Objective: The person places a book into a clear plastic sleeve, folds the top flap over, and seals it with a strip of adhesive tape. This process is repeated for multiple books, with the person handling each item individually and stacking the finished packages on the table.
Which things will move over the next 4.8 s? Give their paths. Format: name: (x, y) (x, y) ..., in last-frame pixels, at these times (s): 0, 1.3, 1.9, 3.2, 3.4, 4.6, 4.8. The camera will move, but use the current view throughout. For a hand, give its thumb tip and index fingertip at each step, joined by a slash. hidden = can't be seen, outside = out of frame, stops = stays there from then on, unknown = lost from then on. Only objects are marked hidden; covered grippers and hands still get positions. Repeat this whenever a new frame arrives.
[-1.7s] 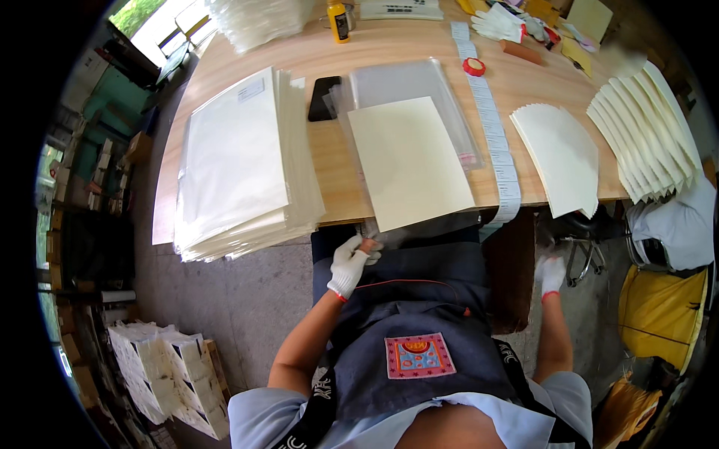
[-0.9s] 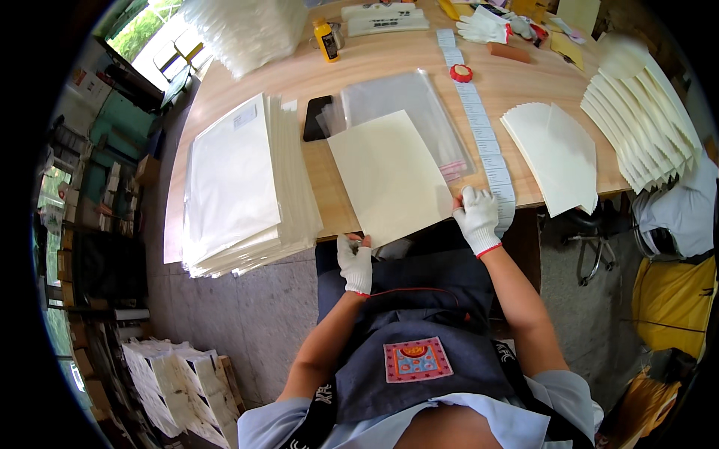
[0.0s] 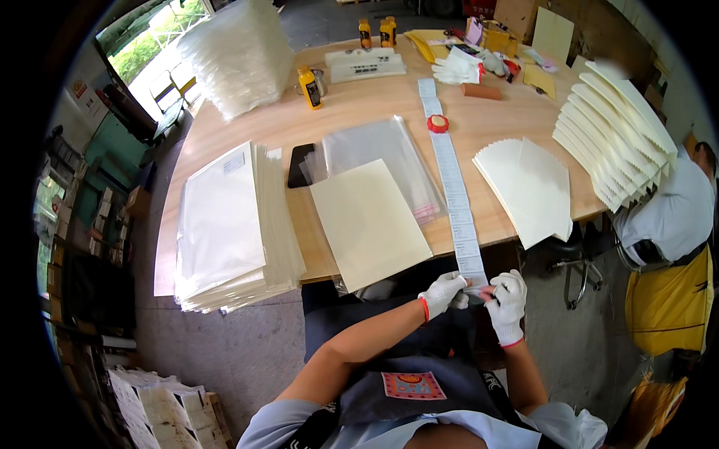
cream booklet in clear sleeve: (370, 223) (373, 255) (223, 215) (220, 221) stops
cream booklet: hidden hidden (524, 197) (552, 186) (483, 213) (415, 252) (411, 249)
long strip of labels: (453, 185) (439, 174) stops
small printed label: (476, 291) (379, 208) (231, 155) (230, 167) stops
left hand: (465, 280)/(470, 280) (339, 308)/(341, 298) (184, 297)/(179, 278) (362, 229)/(360, 212) (351, 219)/(355, 203) (360, 243)/(340, 230) (373, 240)/(374, 230)
right hand: (483, 296)/(489, 290) (420, 260)/(428, 252) (261, 224)/(283, 236) (566, 223)/(565, 221) (545, 239)/(539, 235) (475, 281)/(468, 279) (474, 277)/(466, 277)

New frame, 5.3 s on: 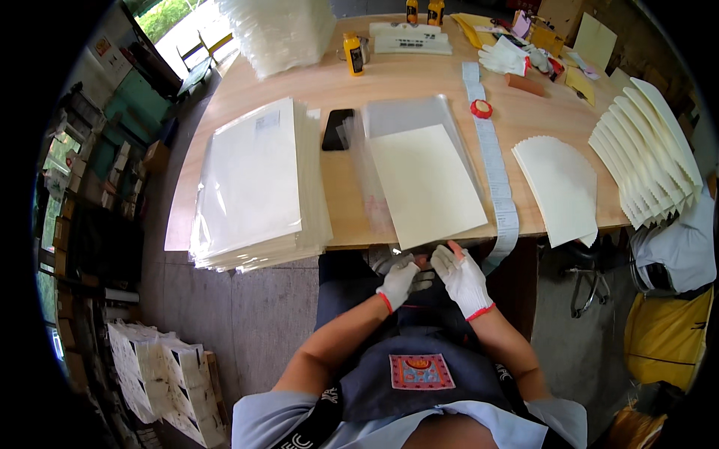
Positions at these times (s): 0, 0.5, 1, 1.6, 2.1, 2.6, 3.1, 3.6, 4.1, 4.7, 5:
cream booklet: (427, 185) (424, 185) (423, 191) (423, 192) (409, 198) (409, 197) (409, 197) (412, 241) (401, 239) (255, 165) (255, 165)
clear plastic sleeve: (418, 182) (417, 186) (418, 193) (420, 192) (407, 198) (407, 197) (407, 197) (410, 241) (399, 239) (253, 165) (253, 165)
small printed label: hidden hidden hidden hidden hidden (492, 269) (489, 254) (432, 194) (420, 194) (276, 110) (276, 110)
left hand: (417, 262)/(423, 258) (389, 260)/(395, 260) (383, 261)/(387, 267) (387, 257)/(381, 256) (371, 260)/(369, 260) (485, 260)/(488, 259) (423, 260)/(428, 257) (373, 295)/(374, 295) (354, 279)/(358, 271) (206, 271)/(194, 257) (271, 291)/(266, 282)
right hand: (462, 248)/(450, 242) (403, 267)/(407, 259) (544, 265)/(538, 265) (471, 243)/(477, 236) (508, 244)/(518, 239) (505, 276)/(511, 273) (500, 258)/(507, 256) (439, 187)/(440, 183) (435, 269)/(436, 274) (360, 181)/(362, 193) (520, 229)/(517, 228)

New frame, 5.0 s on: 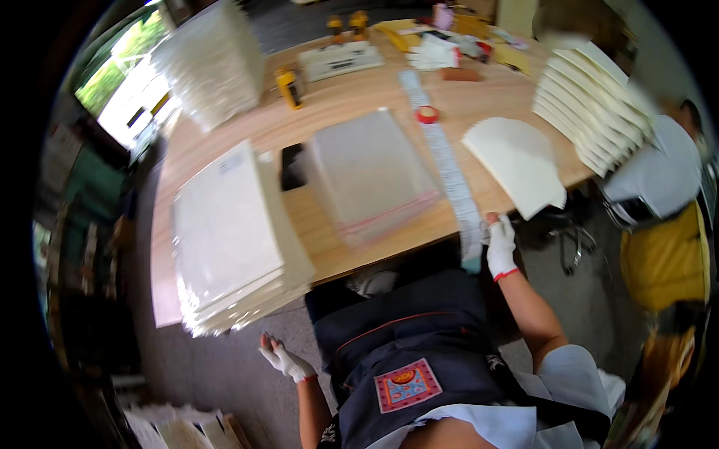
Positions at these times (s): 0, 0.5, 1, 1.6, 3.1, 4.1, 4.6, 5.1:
cream booklet: (522, 165) (523, 167) (517, 166) (441, 247) (363, 211) (367, 219) (363, 223) (358, 225)
clear plastic sleeve: (371, 175) (371, 175) (368, 173) (362, 173) (364, 214) (369, 222) (362, 223) (355, 226)
left hand: (270, 341)/(262, 334) (375, 287)/(378, 282) (369, 226)/(369, 212) (353, 216)/(357, 205) (370, 284)/(375, 284) (350, 300)/(354, 302) (357, 290)/(349, 296) (366, 299)/(365, 293)
right hand: (489, 214)/(486, 214) (535, 206)/(534, 214) (549, 182)/(548, 184) (498, 249)/(486, 244) (408, 275)/(399, 274) (526, 293)/(528, 289) (426, 245)/(432, 236) (483, 236)/(488, 225)

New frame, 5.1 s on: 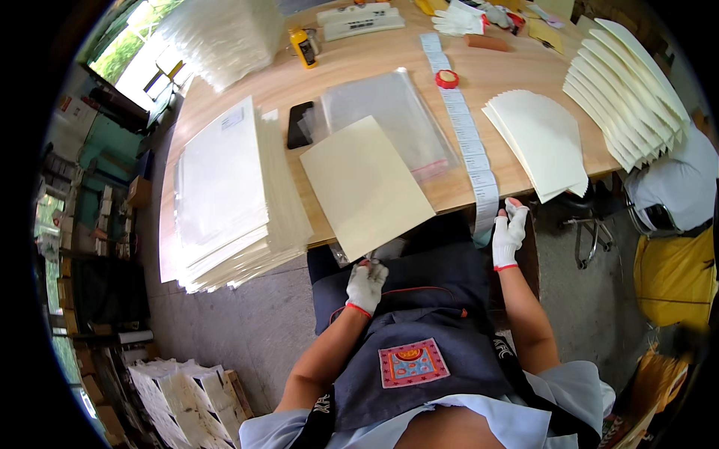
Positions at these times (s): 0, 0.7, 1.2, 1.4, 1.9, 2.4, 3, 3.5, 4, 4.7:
cream booklet: (366, 186) (365, 186) (368, 204) (378, 228) (377, 223) (211, 176) (220, 185) stops
clear plastic sleeve: (364, 187) (363, 187) (366, 204) (376, 228) (374, 224) (208, 177) (218, 185) stops
cream booklet: hidden hidden hidden hidden (547, 141) (547, 141) (547, 141) (549, 145) (484, 176) (435, 201)
small printed label: hidden (483, 239) (411, 209) (389, 180) (387, 173) (227, 96) (229, 130) stops
left hand: (368, 264)/(369, 257) (468, 227)/(473, 230) (351, 270)/(352, 267) (360, 291)/(361, 289) (345, 277)/(348, 266) (178, 264)/(174, 249) (302, 292)/(295, 282) (391, 219)/(390, 191) (369, 193)/(372, 175) (368, 204)/(352, 182)
right hand: (498, 213)/(503, 202) (498, 245)/(505, 240) (425, 201)/(422, 198) (397, 173)/(397, 171) (430, 242)/(441, 248) (279, 191)/(300, 201) (542, 195)/(539, 195) (576, 173)/(570, 177) (551, 199)/(544, 198) (480, 243)/(473, 238)

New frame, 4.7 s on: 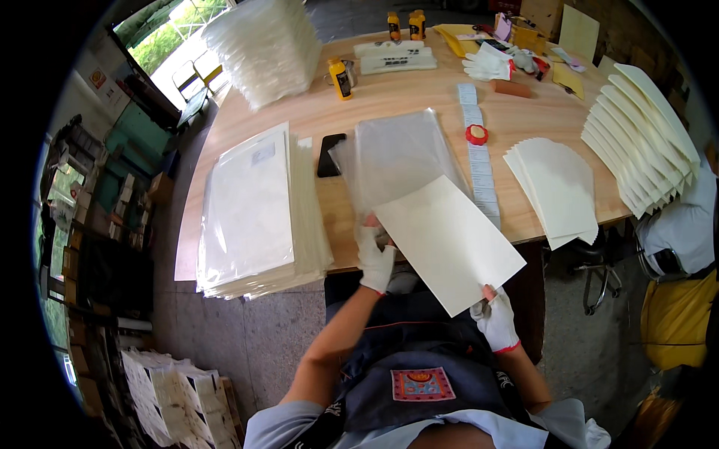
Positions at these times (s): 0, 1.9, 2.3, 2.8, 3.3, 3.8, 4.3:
cream booklet: (451, 242) (392, 218) (389, 217) (385, 221) (385, 220) (385, 220) (398, 261)
clear plastic sleeve: (404, 168) (392, 223) (389, 221) (383, 222) (383, 221) (383, 221) (396, 261)
long strip of labels: (481, 174) (481, 174) (481, 174) (480, 195) (488, 196) (484, 199) (484, 199)
small printed label: hidden hidden hidden hidden (493, 274) (478, 270) (407, 212)
left hand: (388, 239)/(374, 217) (369, 297)/(369, 297) (378, 292)/(372, 291) (364, 294)/(362, 290) (486, 266)/(489, 270) (420, 277)/(423, 277) (374, 321)/(374, 321)
right hand: (489, 284)/(482, 280) (550, 302)/(552, 301) (458, 265)/(456, 250) (489, 242)/(497, 231) (504, 283)/(510, 277) (488, 274)/(492, 270) (421, 209)/(421, 208)

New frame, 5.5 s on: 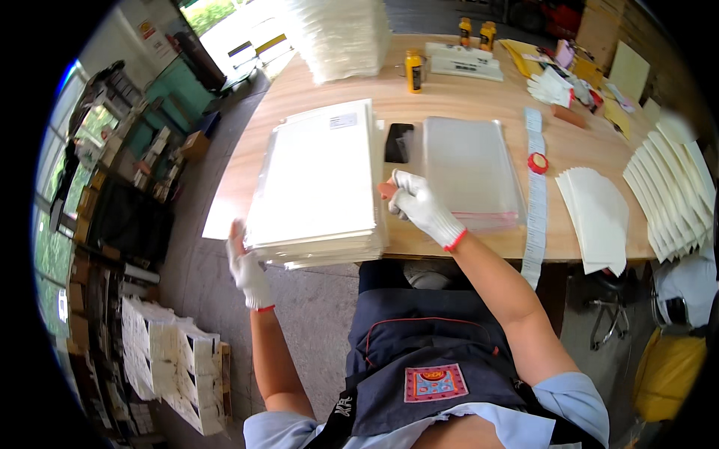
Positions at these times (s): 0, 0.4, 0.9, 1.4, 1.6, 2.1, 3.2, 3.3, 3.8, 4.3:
cream booklet: (600, 218) (600, 218) (599, 215) (539, 238) (506, 271) (505, 254) (458, 206) (458, 206) (456, 207) (455, 216)
clear plastic sleeve: (470, 171) (470, 171) (472, 172) (462, 174) (465, 172) (468, 173) (457, 209) (458, 209) (455, 210) (455, 221)
left hand: (247, 243)/(240, 226) (343, 298)/(343, 289) (452, 227)/(456, 207) (445, 218)/(452, 209) (441, 212)/(450, 203) (428, 213)/(439, 206) (442, 279)/(447, 277) (431, 278)/(435, 277) (413, 274)/(419, 278) (407, 283)/(406, 283)
right hand: (393, 188)/(398, 200) (582, 260)/(578, 259) (616, 246)/(610, 247) (590, 269)/(582, 263) (557, 289)/(546, 282) (542, 296)/(537, 284) (481, 268)/(472, 265) (469, 273)/(460, 273) (426, 280)/(430, 277) (560, 338)/(563, 333)

